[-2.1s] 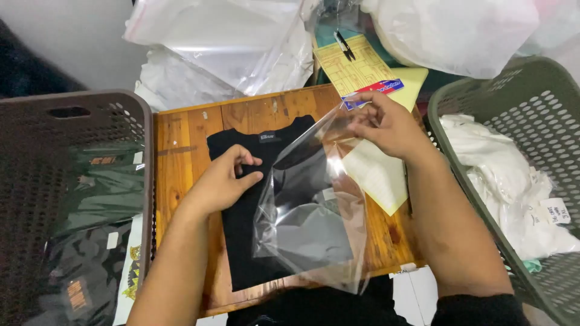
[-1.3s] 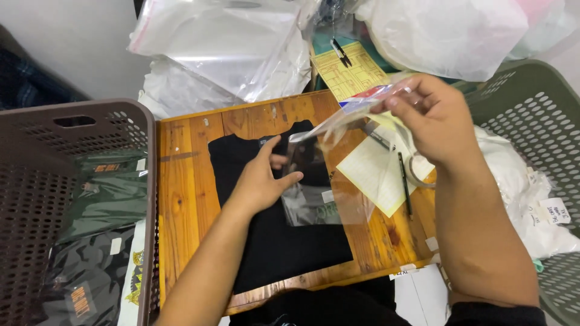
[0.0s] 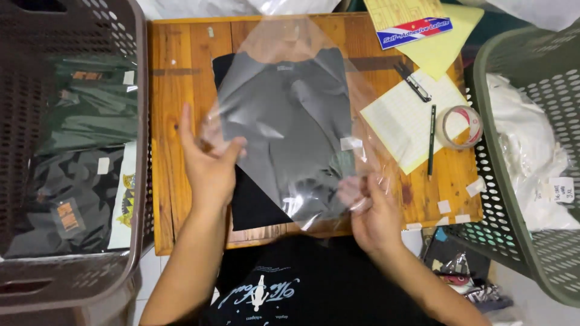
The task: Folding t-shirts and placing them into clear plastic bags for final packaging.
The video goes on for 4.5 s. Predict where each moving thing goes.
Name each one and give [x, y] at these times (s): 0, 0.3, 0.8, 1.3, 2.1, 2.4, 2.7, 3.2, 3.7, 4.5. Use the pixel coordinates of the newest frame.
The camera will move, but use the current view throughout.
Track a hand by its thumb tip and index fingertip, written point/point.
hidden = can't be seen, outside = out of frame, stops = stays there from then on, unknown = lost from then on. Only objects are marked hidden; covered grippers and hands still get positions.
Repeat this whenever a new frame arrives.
clear plastic bag: [295, 122] [297, 137] [287, 142] [289, 146] [288, 137] [291, 139] [289, 146] [290, 116] [287, 88] [279, 64]
left hand: [241, 137]/[182, 104] [228, 113]/[196, 61] [220, 121]/[180, 85] [230, 195]/[225, 170] [227, 203]/[226, 186] [223, 200]/[223, 185] [236, 233]/[212, 181] [224, 156]/[220, 137] [229, 126]/[224, 118] [274, 136]/[270, 109]
right hand: [375, 175]/[369, 180] [354, 251]/[339, 258] [371, 163]/[371, 149] [354, 179]/[366, 161] [367, 180]/[373, 160] [371, 179]/[377, 160] [364, 207]/[375, 160] [362, 133]/[363, 118] [348, 148]/[373, 107] [346, 72]/[352, 73]

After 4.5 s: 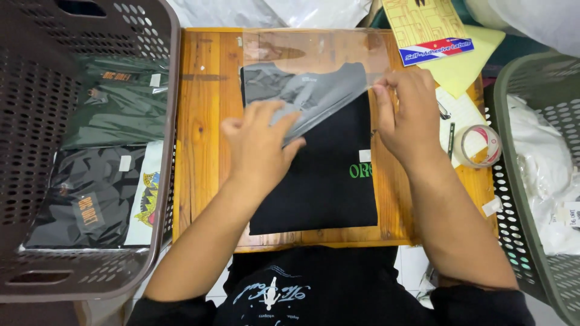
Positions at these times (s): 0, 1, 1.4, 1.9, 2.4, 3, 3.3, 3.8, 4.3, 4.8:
clear plastic bag: [310, 74] [328, 78] [334, 63] [237, 57] [222, 56] [211, 50] [212, 45] [202, 45] [225, 54] [229, 56]
black hang tag with barcode: hidden hidden hidden hidden [315, 83] [293, 61] [280, 78] [294, 50] [346, 86] [326, 138]
left hand: [297, 142]/[297, 116] [306, 127]/[319, 126] [286, 89]/[297, 64] [207, 53]/[160, 25] [194, 57]/[155, 29] [181, 58]/[127, 32] [182, 57]/[126, 32] [167, 60]/[105, 36] [180, 62]/[127, 36] [189, 64]/[141, 35]
right hand: [375, 86]/[380, 86] [333, 157]/[329, 140] [325, 142]/[319, 129] [303, 65]/[307, 68] [289, 74]/[296, 81] [319, 70]/[313, 57] [296, 47]/[303, 55] [301, 46]/[300, 35] [353, 95]/[356, 74] [335, 136]/[345, 133]

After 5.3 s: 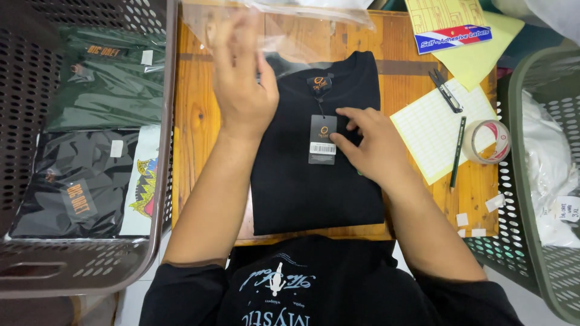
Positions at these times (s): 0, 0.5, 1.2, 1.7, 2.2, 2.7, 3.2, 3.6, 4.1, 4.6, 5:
clear plastic bag: [276, 32] [271, 34] [257, 36] [258, 35] [268, 37] [269, 55] [259, 42] [265, 38] [271, 30] [280, 37] [277, 41]
folded black t-shirt with green lettering: [315, 145] [315, 146] [315, 147] [314, 146] [317, 146] [335, 143] [345, 149] [341, 142] [353, 152] [360, 164] [358, 158]
black hang tag with barcode: [323, 139] [322, 141] [324, 140] [321, 139] [321, 139] [346, 142] [356, 147] [355, 145] hidden hidden hidden
left hand: [251, 50]/[253, 16] [253, 78]/[250, 59] [252, 94]/[211, 59] [254, 94]/[219, 49] [264, 101]/[229, 55] [278, 137]/[237, 93] [263, 107]/[225, 54] [279, 125]/[245, 56] [293, 104]/[270, 41] [270, 73]/[272, 67] [278, 101]/[292, 88]
right hand: [334, 137]/[336, 111] [354, 91]/[383, 73] [298, 161]/[340, 129] [323, 154]/[361, 119] [363, 174]/[384, 153] [399, 155]/[415, 123] [369, 88]/[376, 68] [352, 77]/[360, 69] [306, 147]/[329, 119] [322, 134]/[325, 122] [333, 125]/[328, 114]

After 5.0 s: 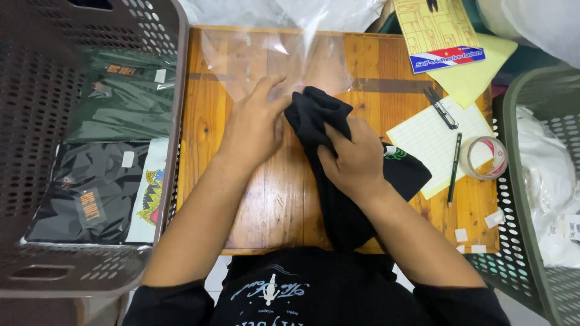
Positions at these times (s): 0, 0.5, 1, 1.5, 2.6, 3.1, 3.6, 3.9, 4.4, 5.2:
clear plastic bag: [275, 62] [279, 56] [289, 64] [288, 65] [292, 68] [315, 70] [323, 78] [313, 82] [317, 70] [313, 76]
folded black t-shirt with green lettering: [353, 170] [360, 164] [357, 173] [349, 173] [318, 158] [320, 152] [317, 149] [314, 154] [321, 152] [316, 140]
left hand: [276, 116]/[289, 104] [273, 104]/[293, 76] [286, 127]/[311, 87] [280, 122]/[306, 78] [280, 124]/[217, 83] [302, 110]/[291, 95] [298, 141]/[297, 117] [335, 131]/[313, 68] [314, 122]/[315, 108] [282, 126]/[288, 117]
right hand: [327, 139]/[322, 128] [343, 126]/[346, 107] [341, 136]/[337, 129] [318, 134]/[311, 113] [302, 105]/[306, 82] [321, 93]/[320, 78] [324, 95]/[328, 72] [310, 100]/[318, 70] [303, 98]/[315, 71] [348, 68]/[366, 55]

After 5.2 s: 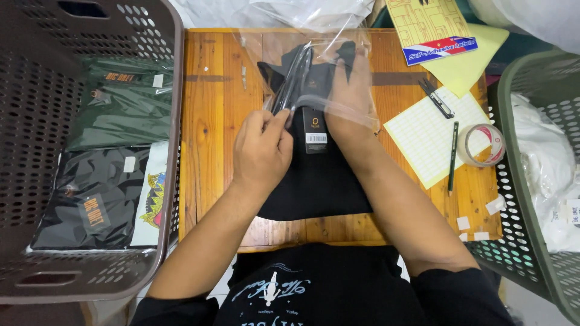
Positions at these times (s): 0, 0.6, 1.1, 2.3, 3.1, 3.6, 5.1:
clear plastic bag: [308, 71] [307, 72] [305, 78] [308, 85] [310, 96] [314, 108] [314, 138]
folded black t-shirt with green lettering: [314, 136] [314, 137] [312, 135] [312, 134] [314, 140] [313, 159] [316, 163]
black hang tag with barcode: [315, 129] [315, 135] hidden [318, 130] [316, 140] [317, 159] [319, 162]
left hand: [279, 121]/[285, 112] [271, 130]/[277, 122] [270, 130]/[278, 115] [272, 118]/[246, 104] [266, 116]/[258, 122] [255, 141]/[257, 138] [270, 199]/[275, 194]
right hand: [342, 63]/[360, 49] [306, 96]/[302, 84] [268, 115]/[263, 83] [307, 164]/[301, 139] [364, 107]/[367, 113] [370, 141]/[367, 136] [373, 192]/[370, 182]

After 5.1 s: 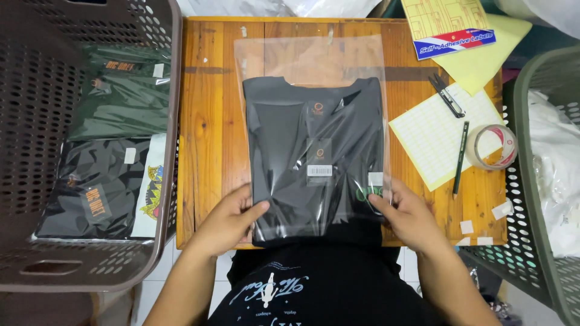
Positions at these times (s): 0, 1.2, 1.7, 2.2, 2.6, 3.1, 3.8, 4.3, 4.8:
clear plastic bag: [314, 138] [308, 117] [306, 116] [307, 118] [306, 119] [304, 116] stops
folded black t-shirt with green lettering: [315, 163] [310, 124] [308, 123] [309, 124] [308, 123] [304, 120] [303, 101] stops
black hang tag with barcode: [319, 162] [314, 121] [312, 118] [313, 119] [313, 116] [310, 116] [308, 93] stops
left hand: [267, 200]/[272, 194] [265, 234]/[240, 167] [255, 186]/[243, 160] [254, 182]/[236, 158] [270, 208]/[225, 189] [320, 219]/[306, 197] [324, 227]/[308, 193] [299, 193]/[312, 171] [276, 194]/[258, 161]
right hand: [373, 194]/[371, 184] [370, 206]/[413, 178] [312, 217]/[303, 206] [312, 200]/[299, 174] [318, 195]/[303, 167] [315, 199]/[301, 165] [302, 181]/[292, 148] [314, 186]/[304, 149] [326, 176]/[323, 139]

